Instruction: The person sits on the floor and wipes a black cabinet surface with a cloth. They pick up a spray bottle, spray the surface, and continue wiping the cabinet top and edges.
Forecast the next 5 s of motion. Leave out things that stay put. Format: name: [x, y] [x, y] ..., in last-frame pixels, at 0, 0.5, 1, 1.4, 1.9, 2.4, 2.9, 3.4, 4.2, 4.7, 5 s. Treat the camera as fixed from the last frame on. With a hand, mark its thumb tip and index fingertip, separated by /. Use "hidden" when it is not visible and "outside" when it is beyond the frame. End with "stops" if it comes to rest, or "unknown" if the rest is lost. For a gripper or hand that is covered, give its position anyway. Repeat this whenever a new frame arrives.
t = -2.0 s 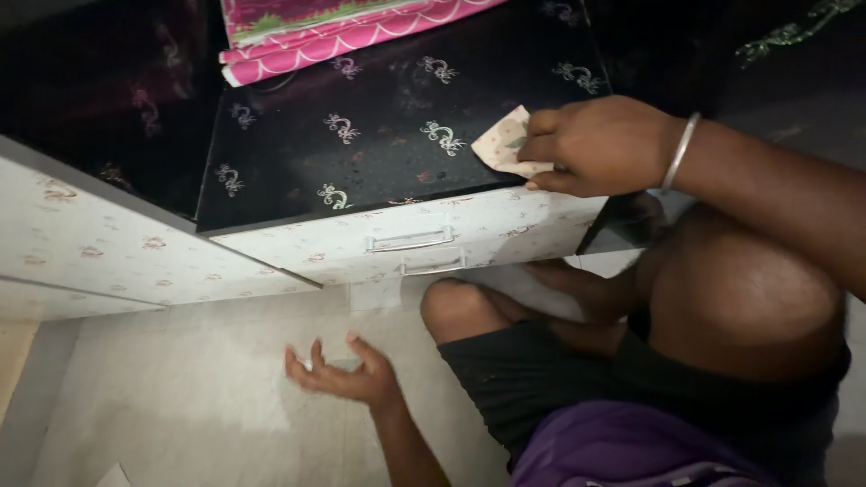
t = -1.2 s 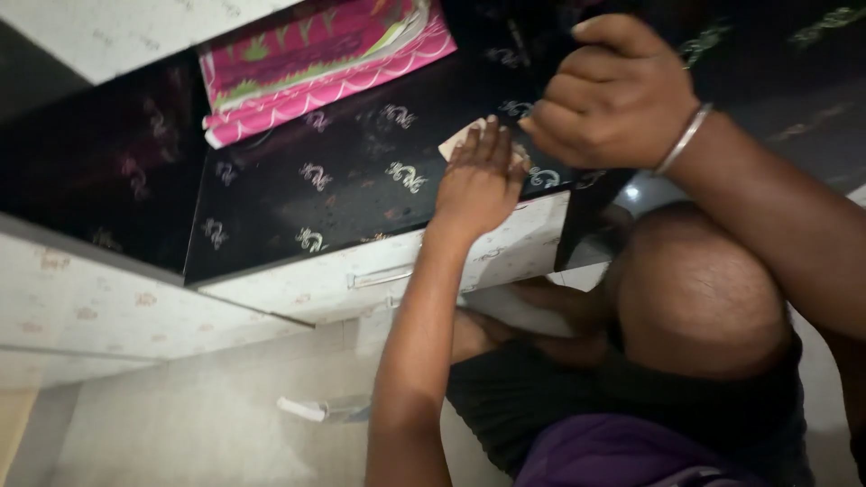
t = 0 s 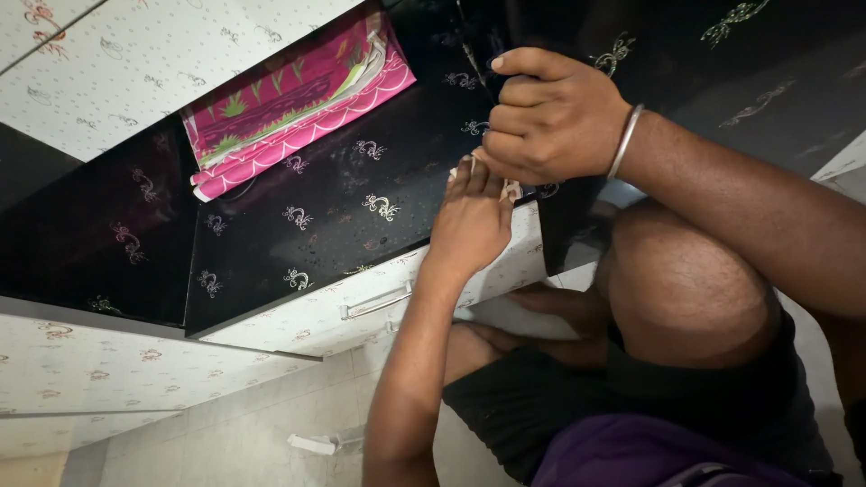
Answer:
small patterned cloth: [482, 176] [475, 126] [461, 90] [458, 86] [484, 127] [499, 170] [493, 187] [454, 197] [469, 128] [434, 102] [411, 102]
left hand: [508, 196]/[496, 166] [507, 144]/[499, 101] [492, 100]/[477, 70] [479, 102]/[469, 71] [504, 158]/[499, 117] [526, 200]/[514, 164] [497, 229]/[495, 192] [462, 232]/[449, 199] [478, 151]/[477, 118] [448, 119]/[444, 93] [424, 117]/[419, 89]
right hand: [481, 144]/[524, 138] [485, 148]/[517, 138] [497, 153]/[523, 144] [501, 157]/[525, 144] [499, 154]/[523, 141] [503, 153]/[527, 140] [506, 156]/[529, 143] [501, 153]/[529, 140] [508, 151]/[533, 140] [511, 157]/[535, 145] [505, 164]/[529, 153]

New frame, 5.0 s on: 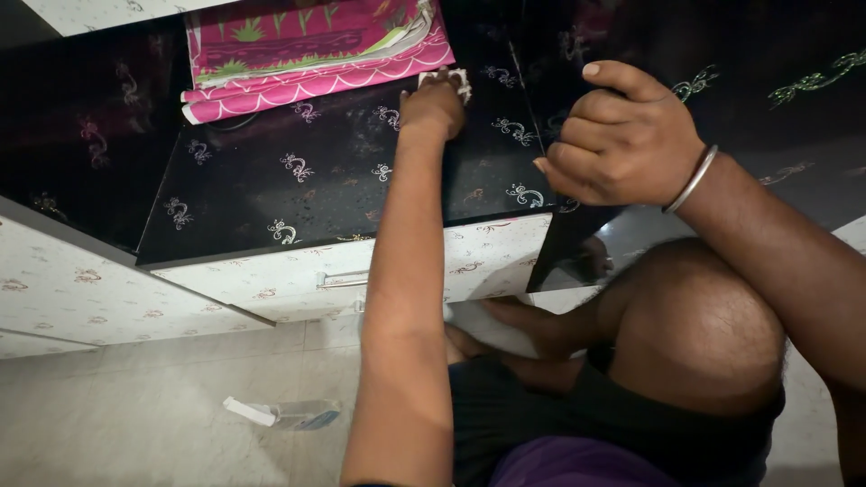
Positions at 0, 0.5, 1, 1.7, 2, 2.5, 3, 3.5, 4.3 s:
small patterned cloth: [445, 85] [441, 98] [457, 153] [544, 197] [544, 183] [525, 147] [515, 112] [520, 173] [513, 183]
left hand: [455, 103]/[456, 75] [451, 127]/[450, 97] [472, 195]/[464, 152] [559, 231]/[557, 192] [558, 215]/[559, 188] [553, 172]/[547, 154] [541, 141]/[538, 125] [515, 204]/[528, 180] [517, 224]/[525, 197]
right hand: [546, 159]/[572, 153] [549, 156]/[577, 150] [553, 155]/[582, 149] [558, 154]/[586, 144] [561, 152]/[588, 146] [562, 152]/[596, 149] [556, 157]/[593, 152] [559, 156]/[600, 158] [540, 224]/[542, 194]

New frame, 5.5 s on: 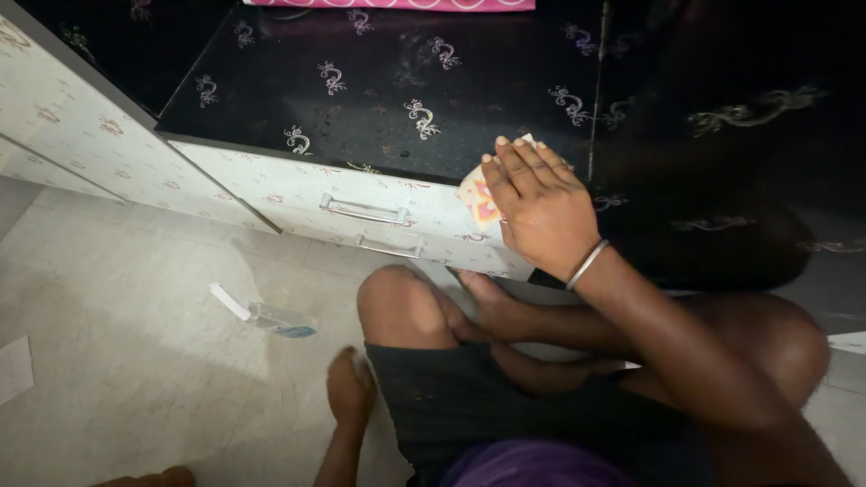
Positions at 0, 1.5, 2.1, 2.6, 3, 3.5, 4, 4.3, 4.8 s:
small patterned cloth: [487, 192] [318, 140] [416, 129] [452, 139] [458, 146] [455, 147] [454, 147] [453, 148] [459, 189]
left hand: [358, 362]/[349, 349] [353, 401]/[347, 384] [376, 402]/[366, 392] [381, 410]/[368, 409] [376, 395]/[365, 401] [301, 344]/[296, 361] [374, 247]/[363, 224] [382, 231]/[370, 224] [381, 226]/[366, 232]
right hand: [507, 205]/[492, 157] [317, 151]/[320, 114] [421, 140]/[426, 109] [465, 156]/[468, 119] [472, 161]/[478, 123] [464, 160]/[467, 123] [459, 159]/[462, 125] [457, 158]/[460, 125] [467, 211]/[454, 171]

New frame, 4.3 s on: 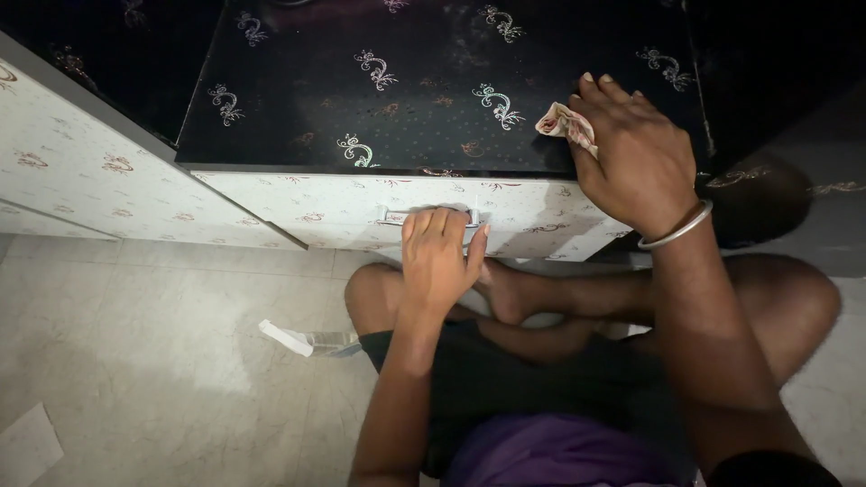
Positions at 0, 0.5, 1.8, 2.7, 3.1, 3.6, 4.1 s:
small patterned cloth: [568, 127] [591, 172] [464, 219] [557, 218] [674, 228] [622, 229] [518, 228]
white floral drawer with metal handle: [430, 214] [429, 219] [422, 226] [432, 225] [430, 229] [425, 233] [423, 230]
left hand: [484, 229]/[468, 222] [481, 224]/[463, 232] [480, 238]/[460, 222] [482, 228]/[466, 241] [482, 232]/[463, 245] [472, 233]/[456, 244] [469, 234]/[456, 242]
right hand: [576, 138]/[575, 101] [600, 195]/[585, 152] [472, 240]/[450, 198] [567, 252]/[547, 204] [687, 263]/[662, 215] [631, 256]/[609, 208] [520, 236]/[496, 209]

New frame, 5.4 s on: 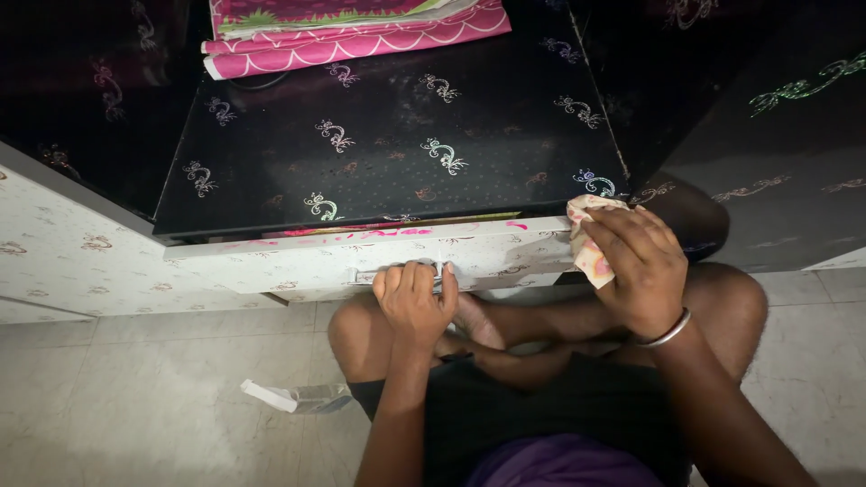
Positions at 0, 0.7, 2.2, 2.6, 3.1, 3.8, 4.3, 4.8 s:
small patterned cloth: [593, 238] [461, 255] [423, 222] [392, 227] [276, 235] [130, 263] [194, 209] [411, 173]
white floral drawer with metal handle: [401, 268] [385, 276] [374, 289] stops
left hand: [447, 265]/[433, 280] [443, 276]/[429, 278] [456, 264]/[456, 245] [421, 262]/[421, 238] [299, 261]/[298, 248] [155, 283]/[125, 265] [238, 231]/[203, 199] [428, 213]/[414, 169]
right hand: [585, 252]/[582, 222] [451, 271]/[435, 237] [506, 249]/[499, 240] stops

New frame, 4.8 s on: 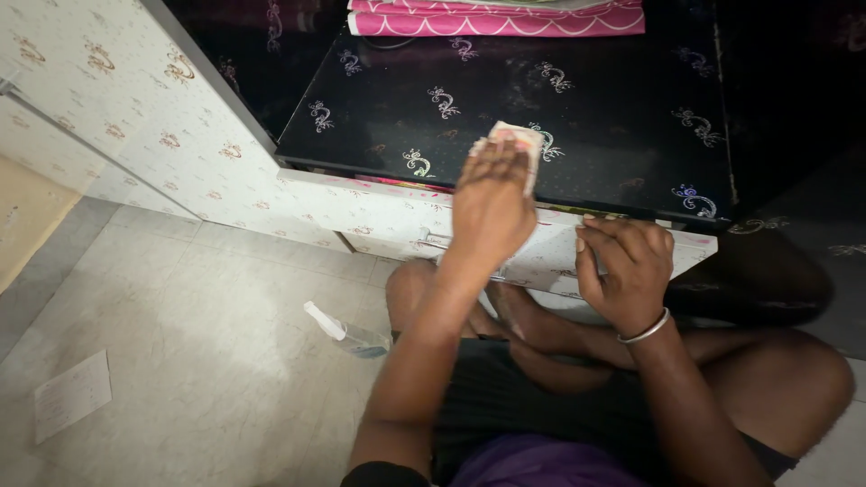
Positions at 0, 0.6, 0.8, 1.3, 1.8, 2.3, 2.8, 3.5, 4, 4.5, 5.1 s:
small patterned cloth: [514, 149] [580, 154] [600, 149] [614, 102] [590, 54] [586, 45] [481, 38] [539, 76] [608, 130] [579, 135] [453, 84]
white floral drawer with metal handle: [460, 239] [510, 234] stops
folded pink printed sheet: [495, 16] [495, 16] [495, 16] [495, 16] outside outside outside stops
left hand: [519, 190]/[517, 146] [588, 197]/[590, 154] [601, 170]/[604, 131] [613, 111]/[615, 88] [584, 68]/[587, 42] [580, 53]/[588, 30] [485, 44]/[480, 40] [544, 80]/[540, 52] [617, 143]/[617, 102] [576, 148]/[578, 116] [454, 99]/[450, 83]
right hand: [584, 240]/[580, 231] [621, 204]/[635, 180] [614, 198]/[636, 168] [610, 200]/[638, 167] [610, 198]/[639, 162] [612, 195]/[642, 161] [612, 197]/[642, 165] [618, 200]/[649, 167] [615, 204]/[645, 170] [612, 207]/[640, 171] [610, 209]/[639, 176]

